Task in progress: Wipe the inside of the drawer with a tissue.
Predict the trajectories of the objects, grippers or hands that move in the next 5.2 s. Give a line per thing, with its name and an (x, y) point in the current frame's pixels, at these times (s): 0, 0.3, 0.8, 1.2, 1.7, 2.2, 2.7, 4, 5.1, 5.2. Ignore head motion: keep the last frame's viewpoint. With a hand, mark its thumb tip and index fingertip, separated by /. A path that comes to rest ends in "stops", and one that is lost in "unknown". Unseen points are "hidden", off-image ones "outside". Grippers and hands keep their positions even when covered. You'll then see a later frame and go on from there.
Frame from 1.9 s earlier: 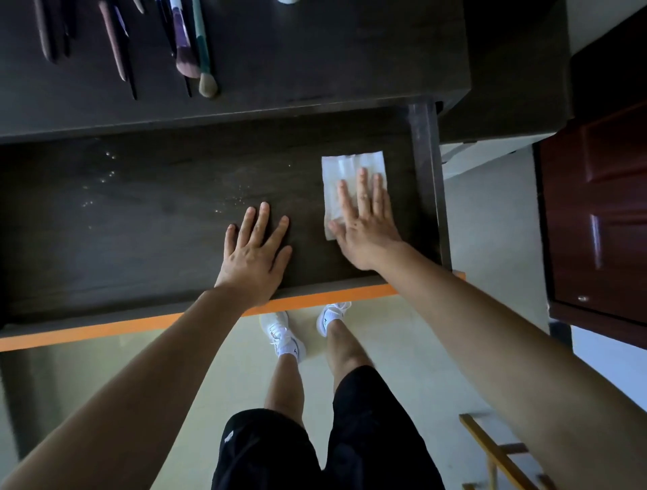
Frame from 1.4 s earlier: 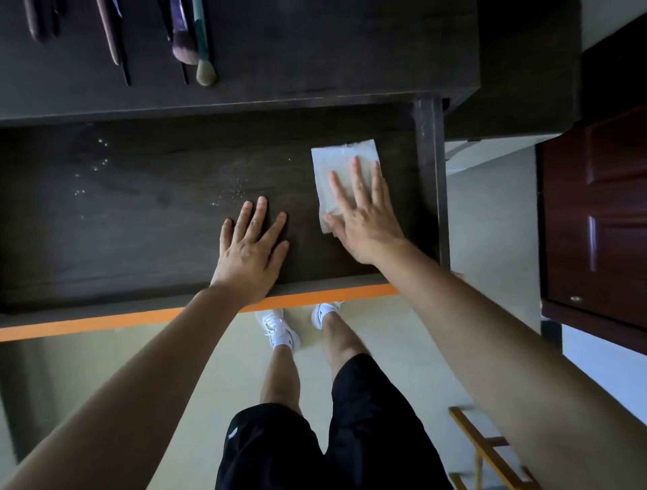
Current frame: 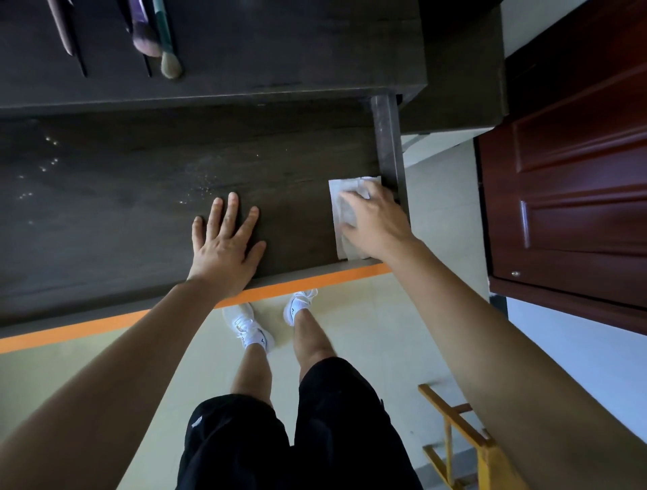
white tissue: (357, 217) (355, 231) (344, 239) (325, 199) (292, 139) (218, 151) (279, 145) (235, 182) (297, 168) (279, 161)
left hand: (261, 240)/(253, 206) (261, 240)/(253, 206) (260, 239)/(252, 205) (236, 235)/(224, 206) (204, 245)/(137, 202) (203, 245)/(136, 203) (205, 245)/(138, 204) (196, 251)/(138, 204) (139, 272)/(88, 222) (139, 271)/(89, 221)
right hand: (346, 223)/(347, 200) (349, 247)/(346, 224) (342, 245)/(344, 231) (313, 207)/(325, 187) (270, 150)/(277, 109) (204, 173)/(196, 131) (255, 159)/(268, 121) (215, 212)/(214, 168) (274, 195)/(278, 153) (253, 189)/(261, 147)

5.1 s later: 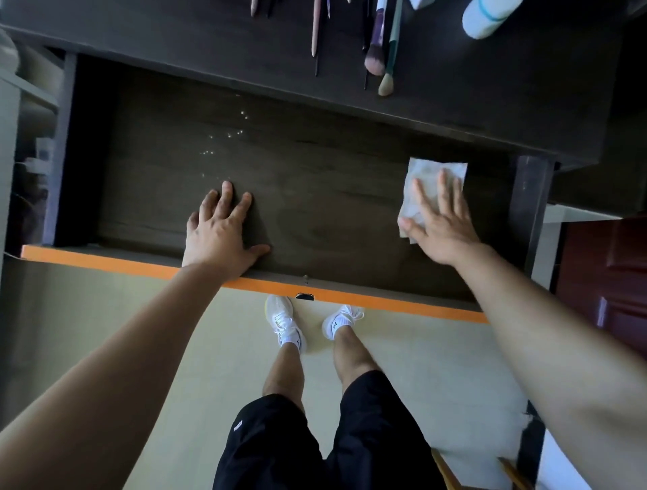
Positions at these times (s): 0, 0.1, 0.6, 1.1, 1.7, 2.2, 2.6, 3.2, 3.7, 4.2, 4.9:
white tissue: (433, 199) (418, 188) (395, 231) (278, 201) (231, 190) (201, 145) (241, 151) (240, 143) (165, 177) (152, 209) (185, 203)
left hand: (268, 245)/(246, 189) (268, 245)/(246, 189) (266, 245)/(245, 190) (233, 223)/(210, 189) (162, 216)/(139, 190) (109, 192)/(60, 146) (101, 191)/(62, 150) (85, 184)/(55, 146) (82, 201)/(39, 150) (49, 208)/(44, 175) (39, 209)/(51, 181)
right hand: (402, 217)/(417, 180) (385, 205)/(404, 170) (390, 267)/(376, 226) (277, 239)/(264, 198) (221, 230)/(215, 187) (183, 181)/(187, 134) (224, 186)/(230, 133) (218, 177)/(224, 126) (163, 202)/(154, 164) (157, 243)/(141, 212) (183, 234)/(168, 196)

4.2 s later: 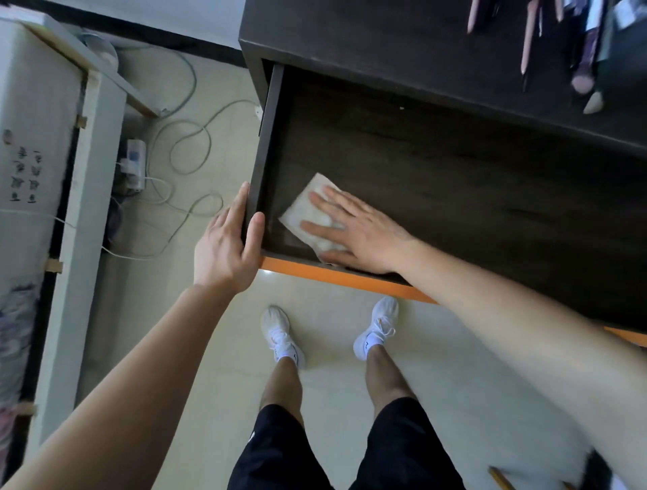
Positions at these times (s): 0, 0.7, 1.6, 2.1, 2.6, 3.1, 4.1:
white tissue: (319, 217) (354, 212) (290, 214) (404, 241) (456, 257) (333, 228) (398, 148)
left hand: (254, 214)/(244, 182) (246, 215)/(247, 187) (246, 215)/(248, 196) (248, 214)/(250, 192) (252, 215)/(252, 196) (254, 214)/(244, 196) (249, 207)/(243, 191)
right hand: (325, 251)/(306, 219) (350, 243)/(335, 205) (265, 239)/(291, 189) (374, 251)/(419, 217) (429, 280)/(458, 240) (313, 257)/(330, 210) (369, 168)/(399, 116)

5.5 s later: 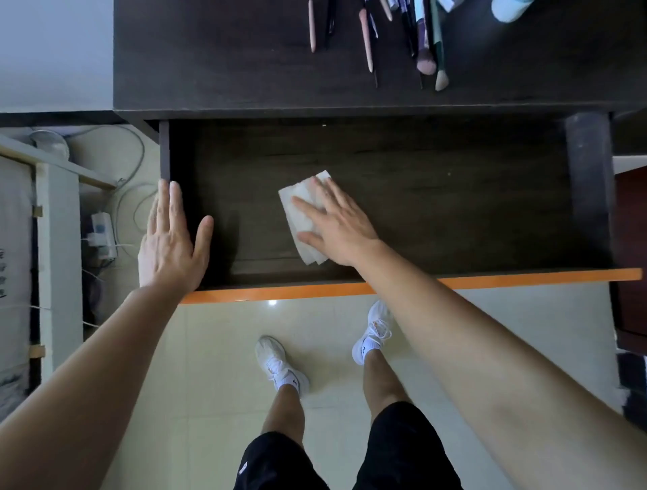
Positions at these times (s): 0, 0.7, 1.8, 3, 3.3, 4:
white tissue: (310, 216) (304, 173) (433, 187) (506, 186) (402, 201) (514, 227)
left hand: (205, 217)/(169, 183) (200, 216)/(174, 187) (343, 218)/(317, 182) (385, 219)/(347, 181) (374, 211)/(347, 179) (457, 238)/(448, 194)
right hand: (302, 231)/(299, 194) (282, 186)/(291, 144) (413, 190)/(436, 156) (499, 186)/(524, 148) (413, 216)/(401, 180) (526, 226)/(521, 198)

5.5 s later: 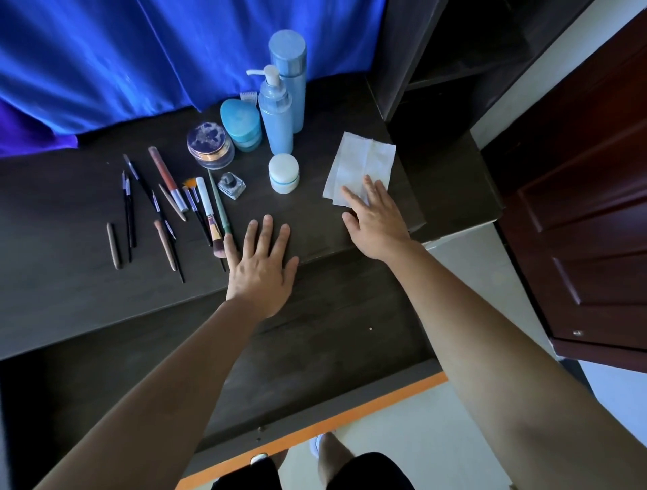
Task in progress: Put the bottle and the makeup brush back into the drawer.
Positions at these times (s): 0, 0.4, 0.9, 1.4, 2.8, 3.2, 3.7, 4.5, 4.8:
light blue pump bottle: (276, 114) (276, 114) (276, 114) (257, 108) (354, 344) (382, 335) stops
tall light blue capped bottle: (291, 79) (291, 79) (291, 79) (303, 62) (387, 332) (406, 326) (408, 334) stops
left hand: (293, 256)/(282, 224) (267, 217)/(243, 176) (292, 135)/(250, 96) (285, 99)/(249, 87) (360, 346)/(339, 326) (380, 350)/(369, 323) (320, 276)/(285, 241) (255, 149)/(227, 98) (256, 134)/(224, 91)
right hand: (346, 211)/(346, 184) (335, 178)/(350, 136) (296, 106)/(315, 55) (304, 67)/(320, 32) (386, 339)/(396, 297) (429, 341)/(420, 327) (376, 257)/(377, 221) (273, 182)/(281, 150) (272, 182)/(282, 149)

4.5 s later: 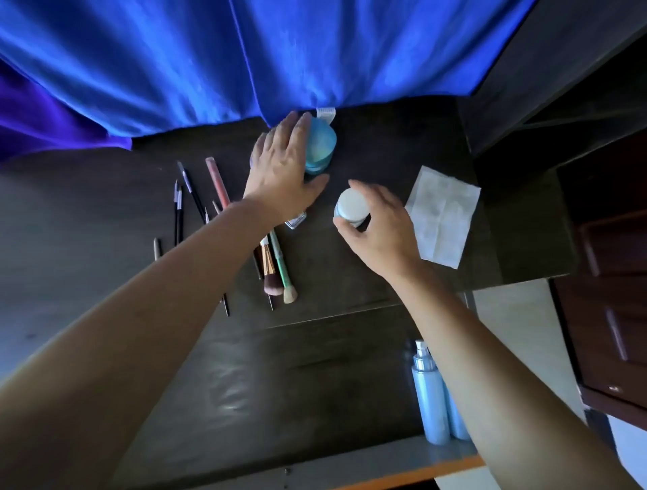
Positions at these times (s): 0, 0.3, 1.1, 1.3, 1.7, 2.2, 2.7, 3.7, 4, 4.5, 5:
small white-lidded jar: (352, 207) (354, 207) (398, 390) (395, 408) (402, 424) (402, 432) stops
teal rounded container: (317, 144) (314, 142) (340, 411) (346, 422) (349, 431) (371, 440) stops
purple jar with shiny gold lid: (268, 162) (268, 162) (268, 162) (268, 162) (268, 162) (268, 162) (268, 162) (287, 179) (301, 251) (338, 393) (338, 385)
small square glass bottle: (296, 220) (296, 220) (296, 220) (296, 220) (296, 220) (296, 220) (296, 220) (361, 209) (391, 252) (395, 387) (396, 388)
left hand: (324, 176)/(302, 114) (328, 160)/(299, 105) (363, 435)/(333, 387) (358, 450)/(342, 396) (364, 461)/(345, 403) (365, 460)/(354, 404) (268, 317)/(233, 266) (309, 186)/(273, 142) (329, 269)/(287, 215) (353, 420)/(336, 366) (353, 417)/(333, 366)
right hand: (339, 217)/(352, 180) (339, 218)/(354, 179) (391, 413)/(392, 369) (390, 430)/(387, 389) (401, 441)/(397, 400) (407, 438)/(401, 399) (350, 307)/(356, 262) (351, 216)/(360, 193) (377, 262)/(388, 235) (387, 395)/(391, 374) (397, 398)/(392, 374)

